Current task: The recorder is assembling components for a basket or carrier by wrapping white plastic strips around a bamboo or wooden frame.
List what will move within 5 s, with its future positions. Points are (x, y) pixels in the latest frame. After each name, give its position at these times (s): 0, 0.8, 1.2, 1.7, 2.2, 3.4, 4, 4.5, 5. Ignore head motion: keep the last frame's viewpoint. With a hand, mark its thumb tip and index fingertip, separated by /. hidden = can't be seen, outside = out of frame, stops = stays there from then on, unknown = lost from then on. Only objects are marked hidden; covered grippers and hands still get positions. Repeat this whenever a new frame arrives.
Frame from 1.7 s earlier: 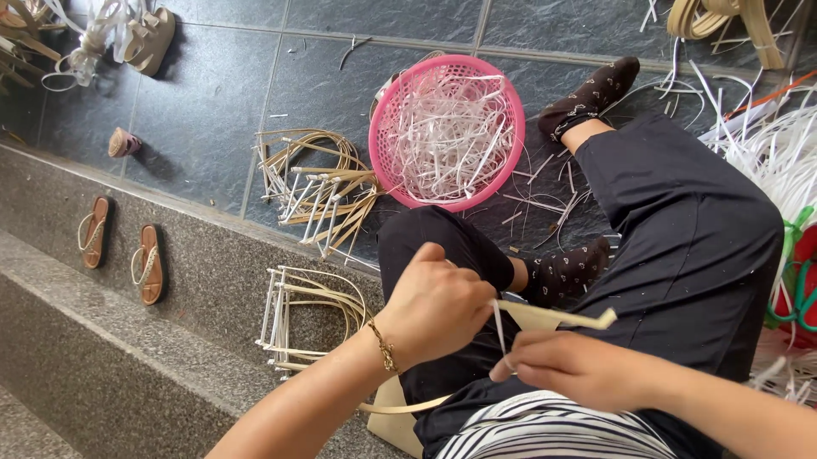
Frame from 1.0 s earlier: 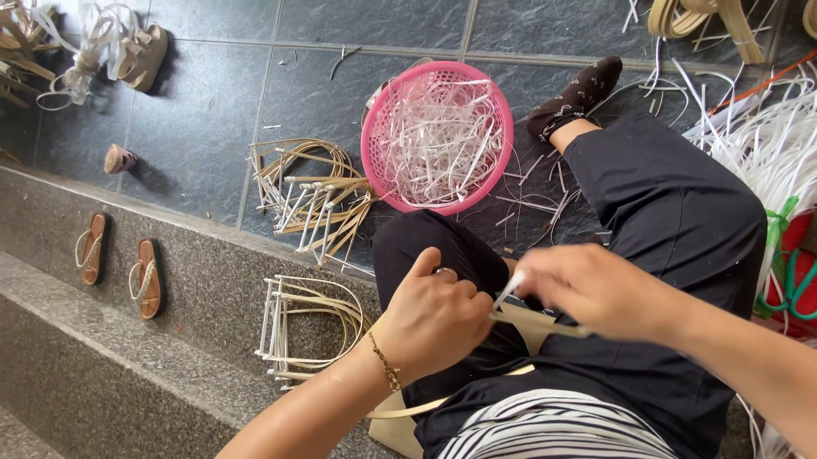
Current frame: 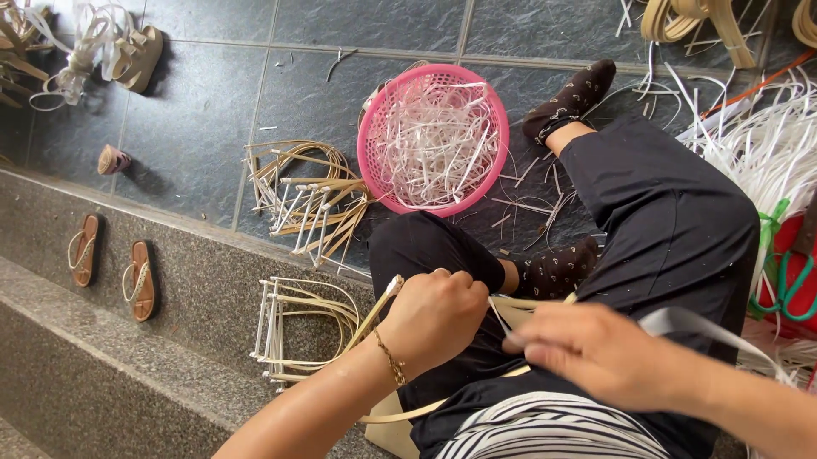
U-shaped bamboo frame with crossbar: (378, 307) (379, 311) (377, 309) (369, 306) (372, 307) (363, 299) stops
white plastic wrapping strip: (502, 321) (513, 296) (509, 293) (511, 325) (502, 340) (517, 316) (505, 333) (507, 317) (510, 309)
left hand: (478, 310)/(465, 311) (496, 331)/(482, 326) (497, 336)/(481, 330) (489, 325)/(474, 323) (492, 324)/(479, 323) (495, 324)/(480, 323) (496, 322)/(491, 319) (500, 329)/(496, 320) (501, 334)/(493, 330)
right hand: (529, 342)/(519, 338) (526, 297)/(522, 300) (524, 298)/(517, 309) (526, 327)/(518, 336) (526, 368)/(510, 375) (525, 325)/(522, 332) (517, 358)/(509, 362) (513, 325)/(514, 337) (518, 316)/(515, 319)

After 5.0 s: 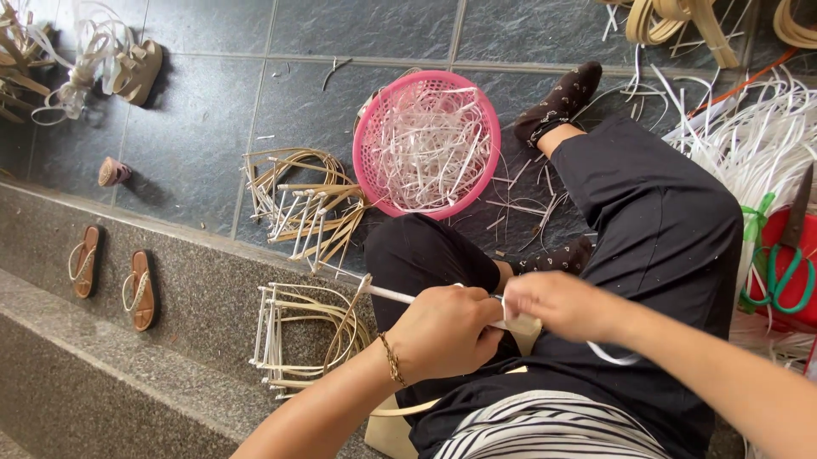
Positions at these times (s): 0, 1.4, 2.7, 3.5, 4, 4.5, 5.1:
U-shaped bamboo frame with crossbar: (357, 301) (347, 292) (335, 290) (447, 412) (446, 413) (386, 386) (409, 404)
white plastic wrapping strip: (506, 307) (519, 308) (486, 275) (441, 261) (475, 246) (487, 326) (447, 263)
left hand: (497, 332)/(489, 328) (499, 316)/(488, 317) (482, 283)/(478, 277) (446, 291)/(449, 281) (457, 295)/(463, 281) (452, 310)/(448, 295) (464, 323)/(469, 324)
right hand: (513, 314)/(511, 317) (531, 313)/(525, 318) (507, 266)/(483, 256) (482, 324)/(465, 266) (486, 328)/(473, 263) (474, 341)/(456, 306) (478, 339)/(473, 333)

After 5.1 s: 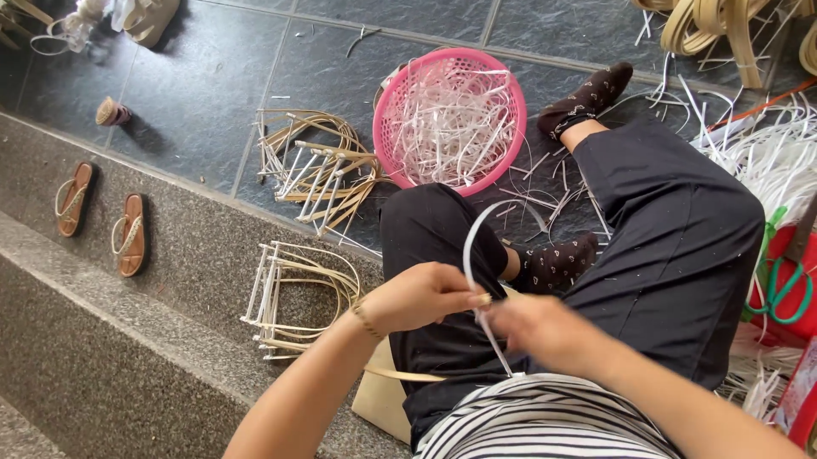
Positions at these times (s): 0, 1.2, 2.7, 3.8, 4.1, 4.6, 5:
U-shaped bamboo frame with crossbar: (415, 376) (387, 293) (402, 285) (394, 293) (392, 293) (393, 310) (397, 309)
white plastic wrapping strip: (470, 242) (487, 312) (515, 340) (516, 293) (515, 301) (511, 293) (524, 261)
left hand: (481, 302)/(483, 306) (484, 283)/(490, 272) (517, 287)/(505, 283) (508, 283)/(507, 275) (511, 285)/(508, 284) (511, 307)/(504, 304) (512, 312)/(506, 307)
right hand: (492, 320)/(486, 315) (498, 339)/(490, 317) (553, 315)/(529, 281) (532, 330)/(527, 316) (537, 334)/(519, 311) (523, 300)/(506, 313) (539, 266)/(515, 269)

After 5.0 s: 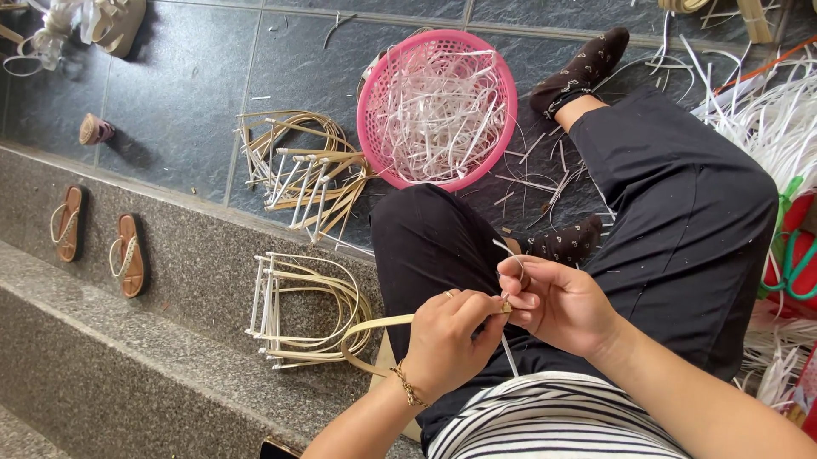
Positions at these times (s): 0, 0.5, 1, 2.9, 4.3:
U-shaped bamboo frame with crossbar: (383, 323) (378, 321) (375, 320) (449, 273) (463, 227)
white plastic wrapping strip: (513, 260) (498, 290) (500, 300) (576, 319) (566, 221)
left hand: (503, 315)/(496, 312) (499, 313)/(491, 309) (484, 305)/(492, 297) (573, 277)/(580, 268) (333, 433)/(331, 450)
right hand: (530, 262)/(505, 268) (512, 288)/(491, 272) (521, 311)/(517, 287) (599, 249)/(591, 246) (572, 223)/(564, 254)

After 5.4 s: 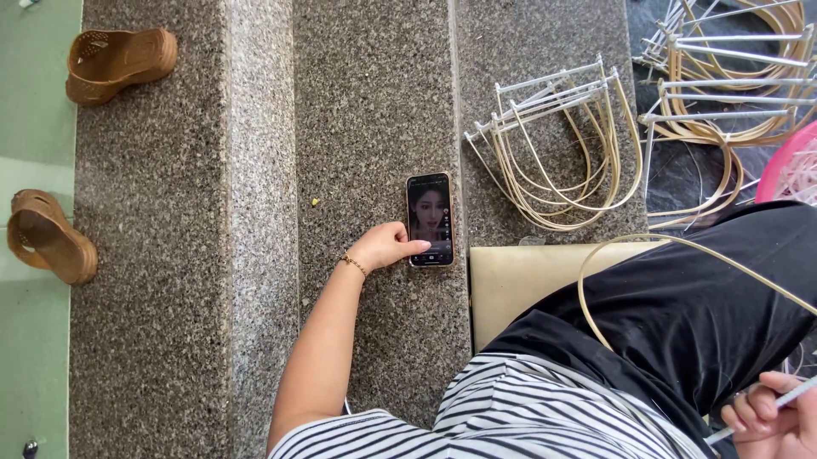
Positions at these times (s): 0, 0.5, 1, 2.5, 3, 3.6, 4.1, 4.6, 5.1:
U-shaped bamboo frame with crossbar: (683, 242) (682, 245) (681, 244) (696, 264) (692, 261) (692, 260) (691, 267) (648, 383) outside
white plastic wrapping strip: (792, 395) (789, 400) (787, 399) hidden hidden hidden (800, 411) (785, 384) outside
left hand: (426, 247)/(400, 249) (424, 260)/(402, 252) (429, 254)/(400, 249) (408, 214)/(400, 219) (412, 218)/(398, 219) (406, 195)/(398, 215) (405, 186)/(389, 189) outside outside
right hand: (808, 394)/(773, 393) (807, 394)/(770, 388) (806, 396)/(769, 392) outside/(797, 399) (816, 413)/(794, 399) (812, 419)/(791, 401) (812, 410)/(773, 398) (727, 394)/(690, 375) outside

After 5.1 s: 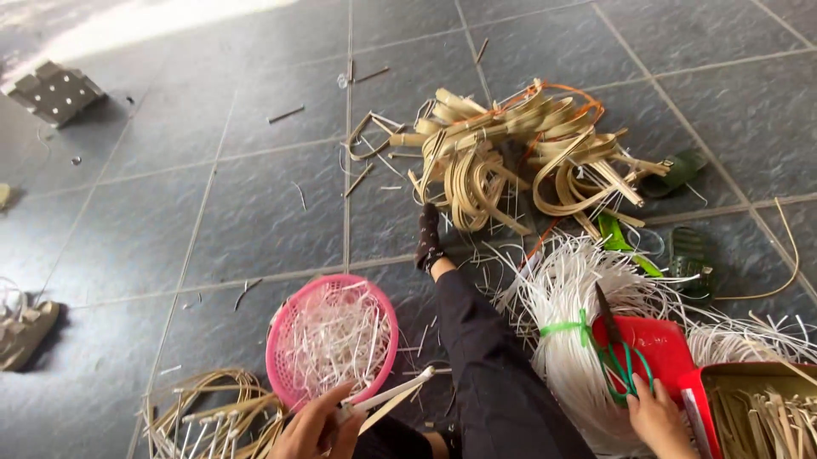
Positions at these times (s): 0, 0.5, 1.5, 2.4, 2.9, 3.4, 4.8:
U-shaped bamboo frame with crossbar: (389, 402) (405, 409) (347, 394) (424, 427) outside outside hidden
white plastic wrapping strip: (389, 393) (431, 432) (439, 409) (371, 349) hidden hidden hidden
green-handled scissors: (619, 347) (608, 344) outside (616, 355) (629, 370) stops
left hand: (355, 414)/(339, 387) (400, 436)/(386, 416) (444, 452)/(430, 444) (299, 405)/(311, 391) outside outside unknown
right hand: (631, 391)/(640, 370) (622, 370)/(648, 338) outside (595, 373)/(610, 350) (440, 400)/(424, 392) (503, 377)/(496, 371) (519, 364)/(511, 363)

